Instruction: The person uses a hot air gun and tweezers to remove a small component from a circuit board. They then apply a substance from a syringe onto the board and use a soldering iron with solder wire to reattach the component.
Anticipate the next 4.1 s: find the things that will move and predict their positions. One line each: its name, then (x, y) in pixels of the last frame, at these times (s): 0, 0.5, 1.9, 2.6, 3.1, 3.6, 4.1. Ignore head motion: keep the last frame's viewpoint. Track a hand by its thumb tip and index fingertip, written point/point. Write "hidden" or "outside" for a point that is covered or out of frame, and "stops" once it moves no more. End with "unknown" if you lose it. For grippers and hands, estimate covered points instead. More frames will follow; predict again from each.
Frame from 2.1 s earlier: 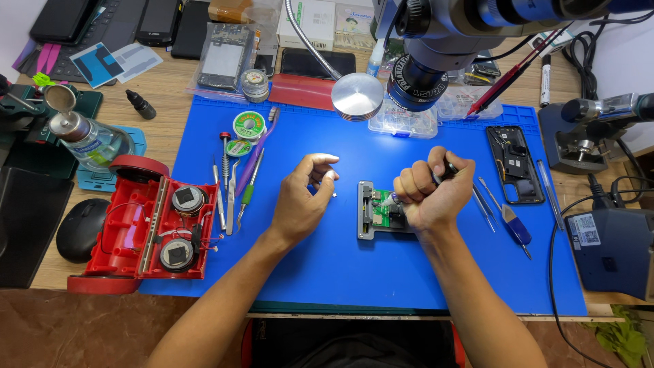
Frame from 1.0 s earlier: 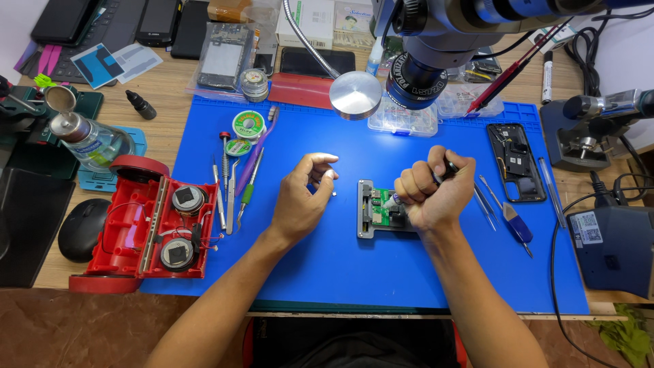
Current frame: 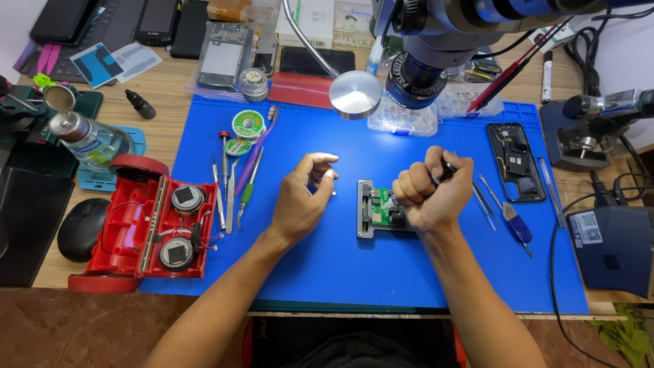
flux syringe with purple label: (419, 186) (420, 186) (419, 171) (316, 178) (313, 184) stops
pull-out drawer with teal mat: (358, 307) (358, 307) (358, 307) (358, 307) (358, 307) (358, 307) (412, 305)
left hand: (331, 174)/(338, 161) (331, 174)/(338, 162) (318, 166)/(324, 153) (279, 142)/(283, 129) (326, 156)/(330, 177) (336, 222)/(348, 233) (303, 216)/(301, 217)
right hand: (446, 153)/(440, 175) (448, 151)/(442, 173) (420, 159)/(416, 138) (303, 165)/(323, 136) (400, 226)/(410, 177) (425, 275)/(430, 264) (396, 340)/(406, 338)

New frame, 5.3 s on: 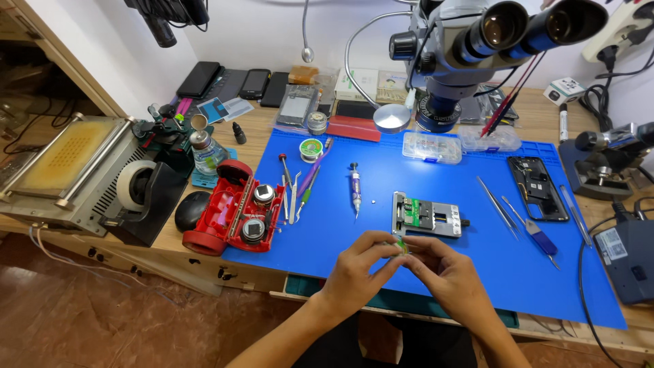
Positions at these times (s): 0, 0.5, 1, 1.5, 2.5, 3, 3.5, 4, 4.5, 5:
small green-labelled wire spool: (400, 245) (385, 245) (370, 245) (339, 204) (334, 213) (333, 220) (337, 226) (391, 205) (412, 184) (411, 177)
green square plastic case: hidden hidden hidden hidden hidden (522, 346) (515, 345) (482, 261) (458, 184) (451, 170)
pull-out drawer with teal mat: (419, 307) (419, 307) (419, 307) (420, 301) (431, 317) (443, 361) (444, 347) stops
left hand: (402, 261)/(404, 249) (387, 242)/(392, 223) (393, 235)/(395, 235) (374, 200)/(374, 200) (354, 214)/(353, 213) (359, 220)/(358, 219) (359, 224)/(359, 222) (405, 206)/(408, 205) (424, 189)/(421, 189) (429, 174)/(424, 174)
right hand: (407, 260)/(404, 243) (389, 263)/(390, 244) (405, 230)/(401, 223) (417, 311)/(419, 311) (411, 353)/(416, 352) outside (506, 360)/(523, 334) (474, 269)/(477, 257) (454, 191)/(453, 177) (435, 172)/(437, 171)

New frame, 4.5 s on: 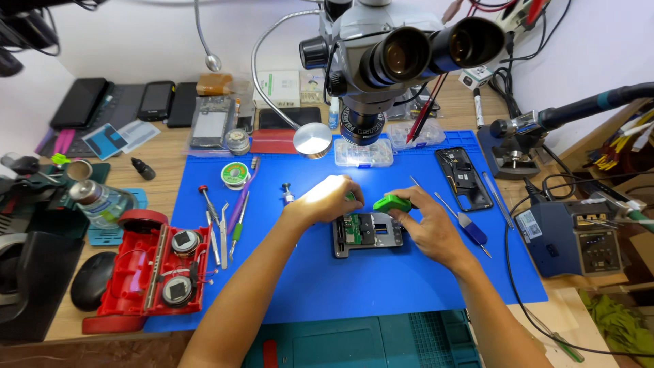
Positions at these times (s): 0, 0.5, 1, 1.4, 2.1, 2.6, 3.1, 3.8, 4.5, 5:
small green-labelled wire spool: (350, 196) (346, 189) (348, 229) (353, 261) (359, 256) (363, 261) (368, 266) (364, 267) (362, 268) (364, 275)
green square plastic case: (392, 204) (385, 188) (387, 208) (388, 222) (384, 230) (378, 230) (370, 235) (371, 235) (420, 211) (415, 240)
left hand: (362, 206)/(359, 205) (364, 190)/(360, 190) (365, 222)/(362, 225) (359, 252)/(356, 256) (365, 247)/(362, 251) (371, 252)/(367, 254) (367, 249)/(372, 258) (363, 250)/(368, 259) (364, 253)/(368, 261) (377, 261)/(377, 266)
right hand: (390, 210)/(388, 196) (369, 191)/(371, 187) (377, 214)/(375, 220) (387, 229)/(384, 201) (382, 237)/(379, 212) (378, 242)/(374, 212) (376, 243)/(367, 221) (377, 243)/(368, 221) (421, 217)/(418, 194) (394, 241)/(393, 247)

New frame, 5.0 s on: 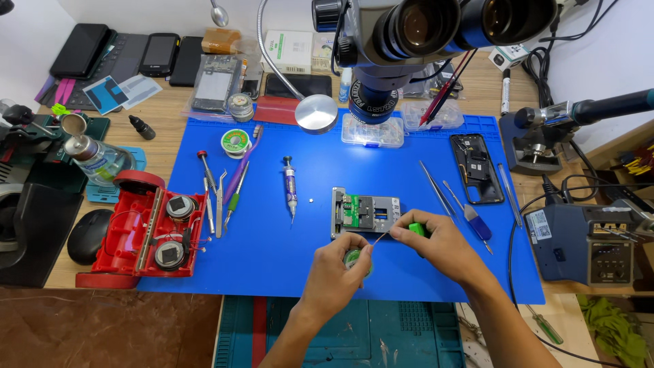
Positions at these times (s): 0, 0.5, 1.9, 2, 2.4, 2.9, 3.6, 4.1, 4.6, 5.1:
small green-labelled wire spool: (357, 261) (359, 264) (310, 214) (309, 212) (306, 212) (306, 219) (306, 218) (301, 219) stops
green square plastic case: (416, 230) (414, 236) (388, 285) (398, 265) stops
left hand: (372, 248)/(372, 254) (378, 247)/(383, 244) (318, 211)/(328, 200) (311, 209)/(325, 192) (312, 208)/(305, 185) (314, 215)/(305, 196) (313, 215)/(303, 196) (312, 215)/(299, 196) stops
right hand: (393, 229)/(391, 234) (391, 235)/(396, 244) (363, 295)/(375, 287) (373, 271)/(386, 262) (414, 251)/(408, 241) (522, 254)/(497, 263) outside outside outside outside

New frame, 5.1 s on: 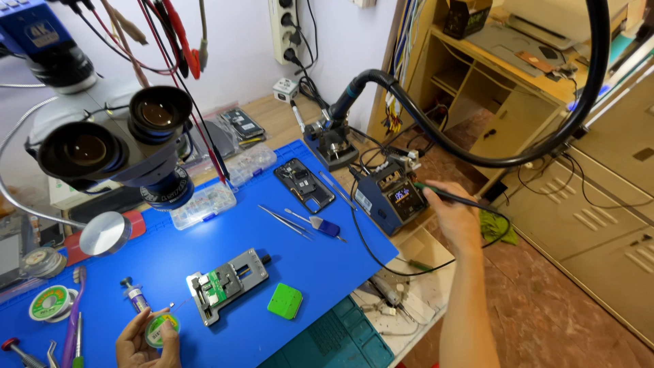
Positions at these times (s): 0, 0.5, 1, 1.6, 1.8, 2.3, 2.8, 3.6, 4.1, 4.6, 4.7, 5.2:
small green-labelled wire spool: (161, 330) (156, 330) (152, 329) (159, 331) (159, 331) (159, 328) (161, 328) (165, 330) (163, 329) (169, 314) (169, 308) (164, 319)
soldering iron with green grip: (441, 192) (456, 193) (463, 197) (461, 191) (461, 189) (466, 180) (462, 189) (451, 194) (450, 191) (467, 201) (411, 206) (271, 283)
left hand: (168, 317)/(145, 309) (167, 319)/(144, 306) (152, 332)/(141, 306) (169, 321)/(145, 308) (170, 321)/(147, 308) (169, 318)/(143, 311) (171, 318)/(145, 310) (171, 317)/(147, 310) (168, 320)/(145, 311) (175, 310)/(155, 298) (176, 304)/(160, 290) (178, 320)/(153, 296)
right hand: (428, 187)/(426, 181) (436, 187)/(434, 180) (436, 191)/(434, 183) (451, 180)/(449, 182) (448, 178)/(444, 181) (458, 174)/(456, 175) (453, 185)/(451, 184) (430, 194)/(428, 183) (430, 194)/(426, 183) (460, 199)/(455, 195) (407, 210)/(401, 201) (263, 286)/(256, 277)

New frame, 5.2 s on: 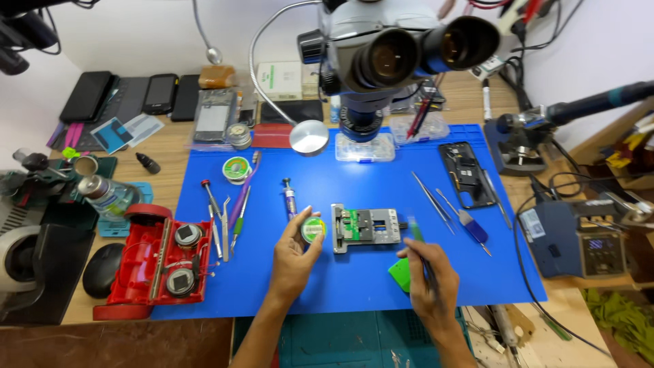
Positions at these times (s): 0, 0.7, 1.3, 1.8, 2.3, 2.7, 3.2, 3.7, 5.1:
green square plastic case: (401, 273) (428, 258) (432, 245) stops
soldering iron with green grip: (423, 256) (421, 245) (393, 236) (395, 244) (392, 244) (388, 242) (385, 245) (384, 247) (391, 245)
left hand: (323, 236)/(311, 205) (331, 239)/(314, 203) (325, 237)/(311, 205) (331, 241)/(320, 217) (332, 241)/(331, 230) (333, 242)/(331, 231) (331, 242)/(330, 230) (332, 242)/(323, 220) (326, 237)/(313, 209)
right hand: (408, 252)/(405, 240) (411, 243)/(406, 224) (385, 240)/(389, 229) (387, 243)/(390, 239) (383, 244)/(386, 238) (378, 244)/(381, 235) (376, 247)/(377, 236) (373, 248)/(375, 238) (381, 247)/(381, 232)

